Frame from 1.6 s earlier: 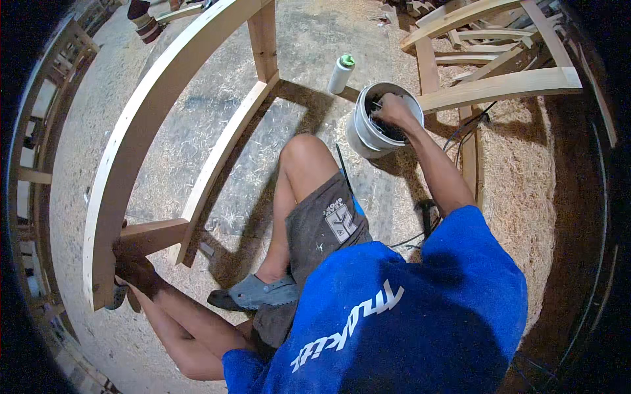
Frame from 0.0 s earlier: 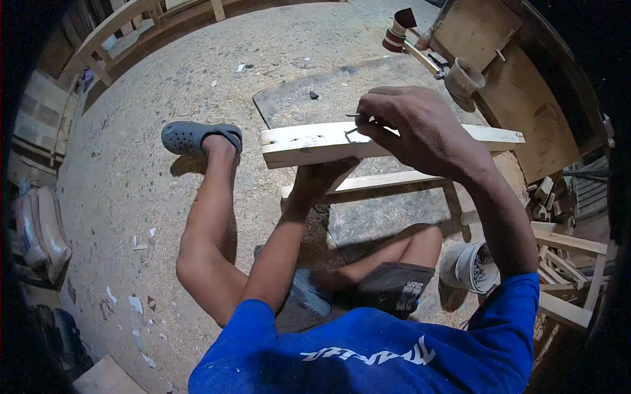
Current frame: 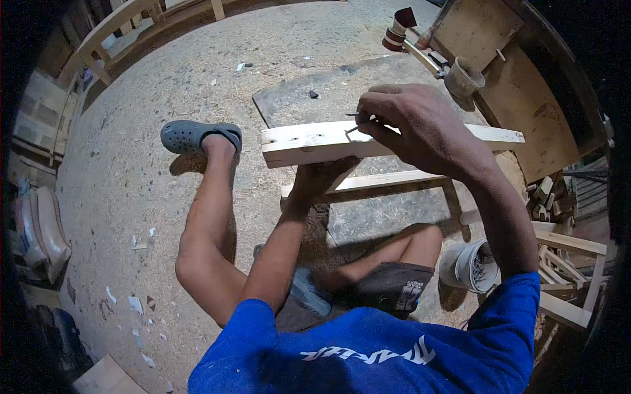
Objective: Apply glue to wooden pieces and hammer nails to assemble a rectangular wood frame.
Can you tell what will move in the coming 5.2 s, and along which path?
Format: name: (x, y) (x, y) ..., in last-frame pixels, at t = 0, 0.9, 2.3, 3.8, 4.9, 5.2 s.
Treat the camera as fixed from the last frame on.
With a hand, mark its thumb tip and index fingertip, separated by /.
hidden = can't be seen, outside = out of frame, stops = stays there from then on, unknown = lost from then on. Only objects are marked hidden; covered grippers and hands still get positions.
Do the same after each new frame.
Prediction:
rectangular wooden frame: (380, 143) (398, 130) (455, 135) (392, 188) (409, 124) (407, 123)
claw hammer: hidden hidden hidden (367, 252) (391, 183) (390, 187)
long steel nail: (353, 129) (344, 120) stops
long steel nail: (353, 114) (355, 65) hidden hidden (364, 119) (364, 119)
left hand: (354, 164)/(351, 145) (355, 152)/(341, 130) (320, 140)/(314, 95) (325, 132)/(294, 99) (326, 145)/(303, 112) (324, 144)/(303, 113)
right hand: (368, 121)/(379, 116) (379, 70)/(366, 60) (383, 95)/(385, 58) (364, 277)/(371, 255) (418, 185)/(406, 162) (417, 195)/(407, 174)

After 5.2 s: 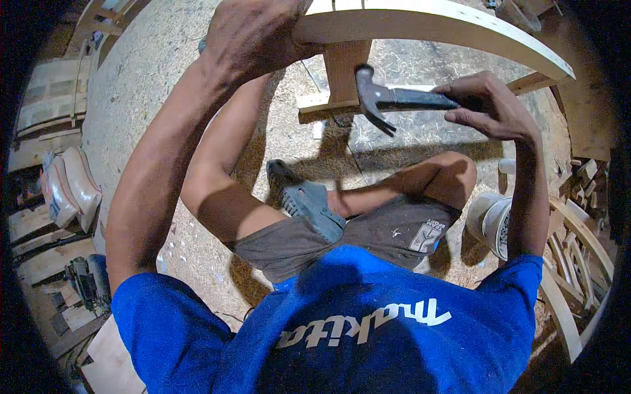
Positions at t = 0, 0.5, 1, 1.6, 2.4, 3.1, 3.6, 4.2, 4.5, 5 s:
claw hammer: (409, 99) (421, 63) (392, 49) (419, 77) (591, 117) (601, 138) hidden (601, 117) (498, 123) hidden
left hand: (324, 43)/(291, 9) (332, 47)/(299, 10) (330, 49)/(298, 14) (322, 48)/(291, 14) (321, 46)/(299, 14) (321, 43)/(298, 12) (322, 47)/(298, 13) (323, 39)/(304, 4) (339, 31)/outside (340, 46)/(327, 9)
right hand: (448, 118)/(439, 90) (435, 78)/(434, 74) (395, 55)/(405, 60) (438, 103)/(431, 82) unknown

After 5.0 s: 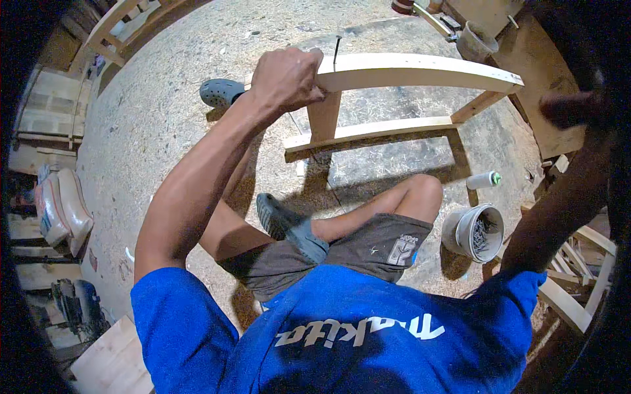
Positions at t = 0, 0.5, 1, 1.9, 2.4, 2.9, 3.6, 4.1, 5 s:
rectangular wooden frame: (394, 71) (395, 71) (394, 72) (396, 67) (402, 57) (435, 56) (451, 77) (428, 69) (398, 68)
claw hammer: (582, 103) (585, 90) (569, 75) (451, 142) (387, 188) (389, 195) (389, 195) (377, 176) (557, 134)
steel nail punch: hidden hidden hidden hidden hidden hidden (420, 178) (307, 80) (314, 66)
left hand: (317, 95)/(307, 66) (320, 92)/(309, 71) (321, 91)/(314, 69) (320, 84)/(313, 63) (287, 94)/(276, 52) (285, 80)/(284, 58) (379, 187)/(394, 166) (285, 97)/(293, 86) (301, 75)/(292, 71)
right hand: (548, 82)/(553, 60) (544, 76)/(545, 48) (542, 53)/(554, 40) (444, 175)/(447, 153) (373, 191)/(380, 181) (480, 229)/(483, 224) (427, 197)/(432, 187) (367, 185)/(371, 182) (559, 125)/(556, 97)

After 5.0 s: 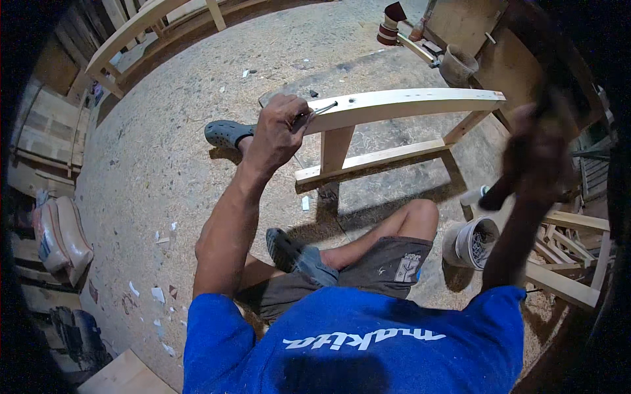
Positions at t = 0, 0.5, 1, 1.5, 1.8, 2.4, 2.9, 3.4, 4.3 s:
rectangular wooden frame: (389, 103) (389, 103) (389, 103) (389, 103) (389, 103) (401, 78) (477, 68) stops
claw hammer: (532, 143) (448, 83) (503, 90) (527, 113) (481, 115) (518, 179) (521, 176) (526, 152) (588, 150)
steel nail punch: (323, 108) (324, 110) (340, 104) (340, 106) (339, 106) (281, 26) (441, 86) (464, 95) (461, 94)
left hand: (312, 117)/(304, 113) (309, 116)/(304, 112) (329, 111)/(321, 107) (328, 113)/(319, 107) (324, 101)/(317, 101) (274, 34)/(270, 34) (430, 79)/(428, 76) (453, 93)/(452, 91) (451, 92)/(449, 91)
right hand: (532, 136)/(528, 113) (454, 117)/(449, 85) (507, 126)/(509, 89) (457, 113)/(456, 78) (478, 147)/(476, 124) (514, 198)/(518, 184) (519, 193)/(521, 180) (527, 170)/(530, 154) (595, 137)/(587, 126)

